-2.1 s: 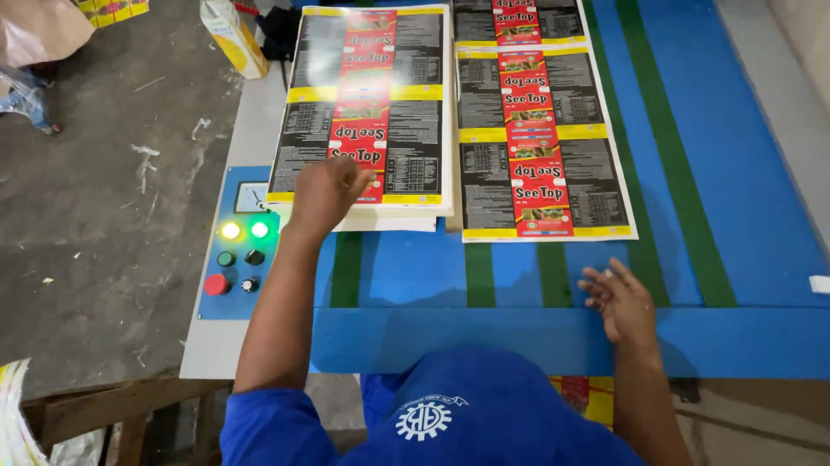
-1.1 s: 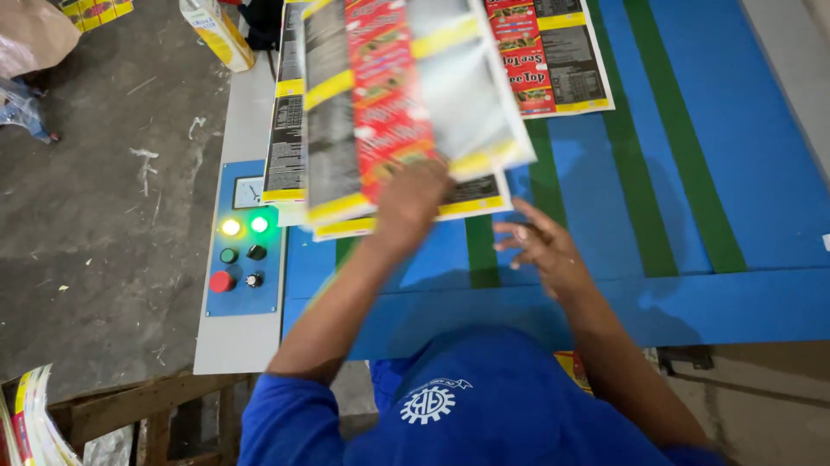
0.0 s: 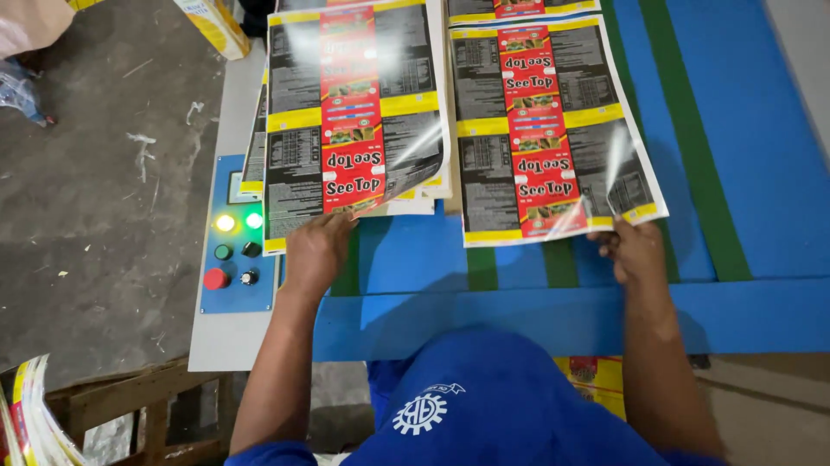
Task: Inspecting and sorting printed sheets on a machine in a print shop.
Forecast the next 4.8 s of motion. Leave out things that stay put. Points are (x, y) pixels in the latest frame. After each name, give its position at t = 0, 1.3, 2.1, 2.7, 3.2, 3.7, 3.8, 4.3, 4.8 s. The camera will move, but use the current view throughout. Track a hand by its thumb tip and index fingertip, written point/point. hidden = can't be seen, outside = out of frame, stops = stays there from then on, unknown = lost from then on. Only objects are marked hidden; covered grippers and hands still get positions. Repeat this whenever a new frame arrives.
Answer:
SeeTop printed sheet: (547, 127) outside outside outside outside hidden hidden hidden hidden
SeeTop printed sheet: (353, 119) (575, 186) (539, 137) (534, 21) (534, 21) (534, 21) (534, 21) (534, 21) hidden
SeeTop printed sheet: hidden (329, 87) (342, 120) (425, 175) (567, 176) (569, 197) (561, 196) (550, 129) (529, 37)
SeeTop printed sheet: hidden hidden hidden (280, 67) (280, 67) (357, 83) (368, 87) (374, 95) (397, 174)
left hand: (350, 225)/(350, 217) (402, 211)/(377, 172) (378, 199)/(373, 194) (513, 277)/(508, 247) (382, 197)/(374, 173) (346, 160)/(342, 165) (356, 165)/(344, 167) (348, 172)/(344, 167) (477, 261)/(482, 240)
right hand: (616, 216)/(605, 216) (662, 298)/(660, 289) (617, 223)/(610, 219) (544, 257)/(532, 257) (666, 291)/(661, 283) (666, 311)/(664, 305) (658, 306)/(654, 301) (630, 220)/(622, 217) (536, 259)/(530, 242)

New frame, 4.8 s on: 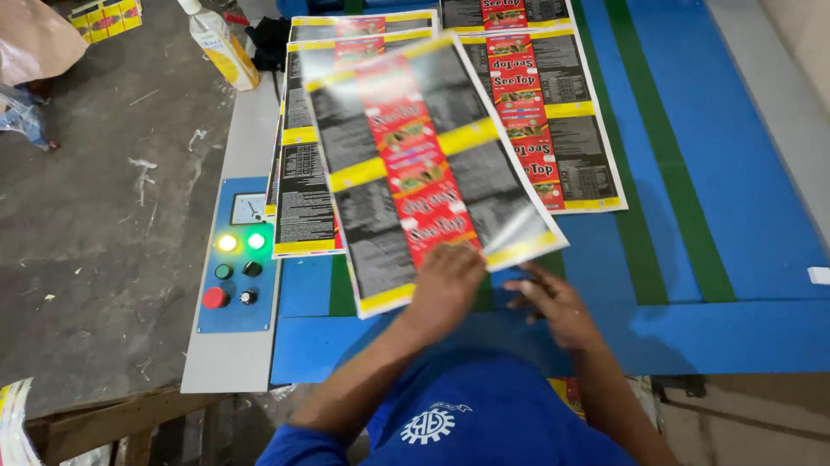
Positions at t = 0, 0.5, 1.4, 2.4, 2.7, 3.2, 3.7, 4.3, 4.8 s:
SeeTop printed sheet: (421, 166) (528, 201) (575, 207) (539, 80) (539, 80) (539, 80) (539, 80) (539, 80) hidden
SeeTop printed sheet: (306, 149) (355, 138) (363, 145) (391, 132) (438, 161) (503, 181) (549, 197) (527, 108) (527, 108)
SeeTop printed sheet: hidden hidden hidden (316, 160) (316, 160) (316, 160) (378, 151) (361, 157) (450, 203)
left hand: (475, 281)/(480, 260) (407, 255)/(398, 217) (382, 215)/(360, 227) (428, 252)/(432, 229) (501, 303)/(501, 274) (428, 281)/(419, 249) (374, 231)/(370, 229) (408, 253)/(409, 240) (470, 283)/(467, 256)
right hand: (532, 282)/(526, 266) (626, 311)/(623, 302) (629, 332)/(626, 323) (542, 263)/(538, 248) (531, 273)/(521, 259) (599, 278)/(598, 272) (634, 304)/(629, 297) (592, 254)/(594, 241) (563, 288)/(558, 283)

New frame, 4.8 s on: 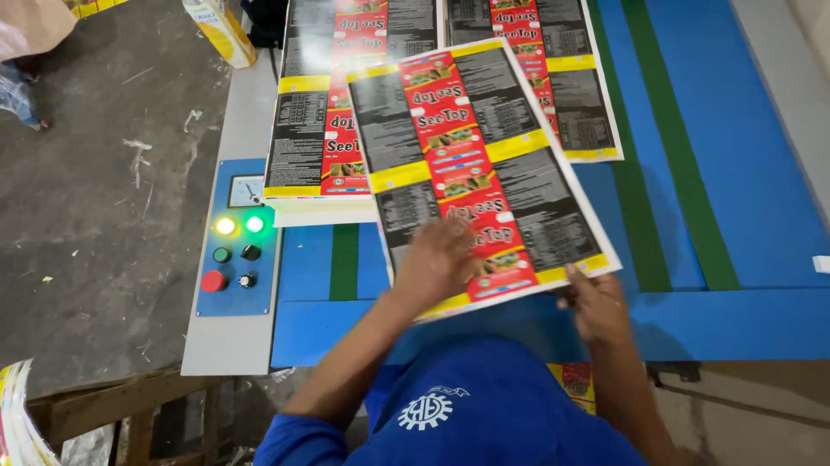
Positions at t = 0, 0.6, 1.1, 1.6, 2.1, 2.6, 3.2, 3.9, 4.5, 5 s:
SeeTop printed sheet: (467, 171) (572, 201) (574, 183) (559, 40) (559, 40) (559, 40) (559, 40) (559, 40) hidden hidden
SeeTop printed sheet: (331, 88) (331, 88) (388, 98) (366, 85) (448, 93) (528, 158) (564, 174) outside stops
SeeTop printed sheet: hidden hidden hidden hidden (303, 92) (303, 92) (362, 100) (352, 107) (426, 116) (552, 179)
SeeTop printed sheet: hidden hidden hidden hidden hidden hidden hidden hidden (304, 126) (365, 110)
left hand: (475, 264)/(473, 236) (397, 207)/(375, 174) (372, 180)/(370, 181) (349, 139)/(329, 147) (473, 240)/(481, 222) (422, 204)/(412, 178) (386, 195)/(378, 197) (373, 185)/(350, 188) (478, 259)/(488, 235) (398, 229)/(393, 203)
right hand: (568, 270)/(564, 265) (650, 313)/(648, 308) (632, 280)/(628, 277) (624, 251)/(632, 235) (520, 246)/(513, 231) (612, 283)/(610, 277) (628, 295)/(623, 288) (613, 261)/(617, 243) (513, 250)/(502, 239) (639, 293)/(633, 295)

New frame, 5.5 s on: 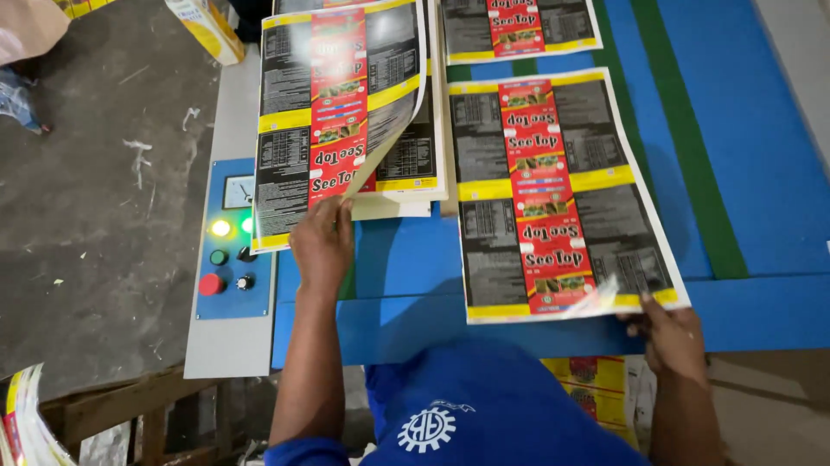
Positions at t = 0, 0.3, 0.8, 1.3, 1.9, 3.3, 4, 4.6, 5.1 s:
SeeTop printed sheet: (551, 189) (536, 145) (504, 5) (504, 5) (504, 5) (504, 5) hidden hidden hidden
SeeTop printed sheet: (340, 119) (342, 125) (381, 149) (526, 168) (548, 205) (509, 14) stops
SeeTop printed sheet: hidden hidden (288, 17) (288, 17) (342, 85) (477, 169) (562, 212) (539, 154) outside
SeeTop printed sheet: hidden hidden hidden hidden hidden (316, 94) (344, 92) (344, 94) (388, 109)
left hand: (347, 202)/(342, 202) (355, 209)/(351, 206) (456, 263)/(461, 242) (393, 213)/(367, 178) (352, 185)/(349, 187) (424, 227)/(425, 208) (355, 182)/(353, 182) (361, 200)/(357, 193) (434, 230)/(445, 207)
right hand: (645, 296)/(639, 296) (625, 231)/(618, 227) (535, 260)/(528, 246) (627, 280)/(620, 276) (644, 317)/(639, 313) (575, 265)/(568, 265) (647, 326)/(644, 318) (623, 250)/(614, 246) (543, 258)/(537, 241)

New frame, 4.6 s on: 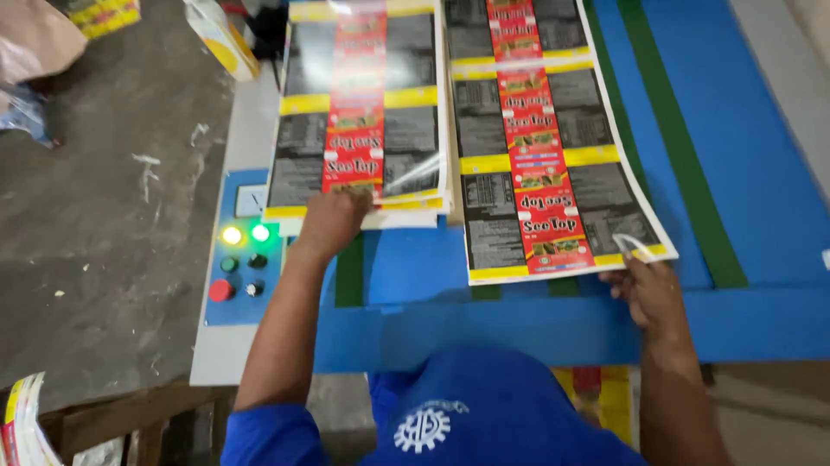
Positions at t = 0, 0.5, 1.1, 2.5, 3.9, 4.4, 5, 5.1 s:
SeeTop printed sheet: (545, 163) (513, 15) (513, 15) (513, 15) hidden hidden hidden hidden
SeeTop printed sheet: (358, 104) (399, 110) (549, 177) outside stops
SeeTop printed sheet: hidden (293, 121) (355, 109) (340, 120) (566, 198) (561, 169) (539, 103) outside
SeeTop printed sheet: hidden hidden hidden (380, 166) (350, 107) (358, 108) (362, 105) (358, 85)
left hand: (372, 205)/(368, 198) (443, 234)/(455, 211) (404, 222)/(390, 193) (330, 200)/(330, 189) (375, 208)/(374, 203) (369, 212)/(374, 205) (380, 232)/(373, 219) (362, 200)/(359, 194)
right hand: (628, 258)/(619, 254) (549, 264)/(543, 248) (636, 292)/(630, 292) (625, 274)/(616, 265) (654, 317)/(648, 312) (638, 293)/(633, 290) (612, 203)/(604, 200) (617, 205)/(612, 200)

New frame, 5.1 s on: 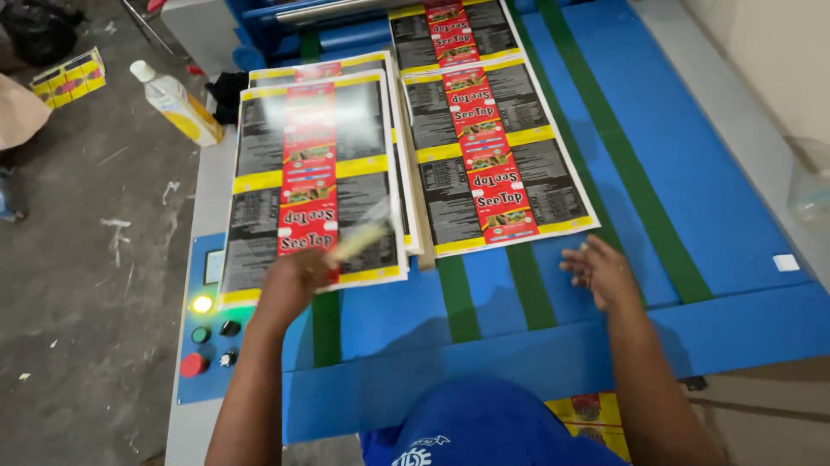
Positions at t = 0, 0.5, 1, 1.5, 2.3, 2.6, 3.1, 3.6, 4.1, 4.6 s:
SeeTop printed sheet: (311, 176) (377, 182) (492, 226) (542, 257) (481, 174) (436, 120) stops
SeeTop printed sheet: hidden (267, 193) (267, 193) (319, 191) (315, 198) (312, 198) (436, 223) (527, 255) (508, 214) (485, 150)
SeeTop printed sheet: hidden hidden hidden hidden hidden hidden (298, 170) (319, 166) stops
left hand: (331, 274)/(327, 268) (429, 299)/(439, 275) (378, 300)/(367, 268) (353, 282)/(353, 270) (356, 293)/(355, 288) (346, 287)/(347, 268) (437, 308)/(434, 287) (369, 281)/(343, 248) (353, 269)/(352, 250) (333, 244)/(330, 249)
right hand: (583, 245)/(579, 239) (464, 295)/(453, 276) (603, 311)/(595, 310) (647, 347)/(636, 345) (578, 212)/(572, 206) (566, 241)/(567, 229) (554, 300)/(551, 296) (642, 346)/(636, 338) (609, 282)/(604, 280) (591, 257)/(598, 243)

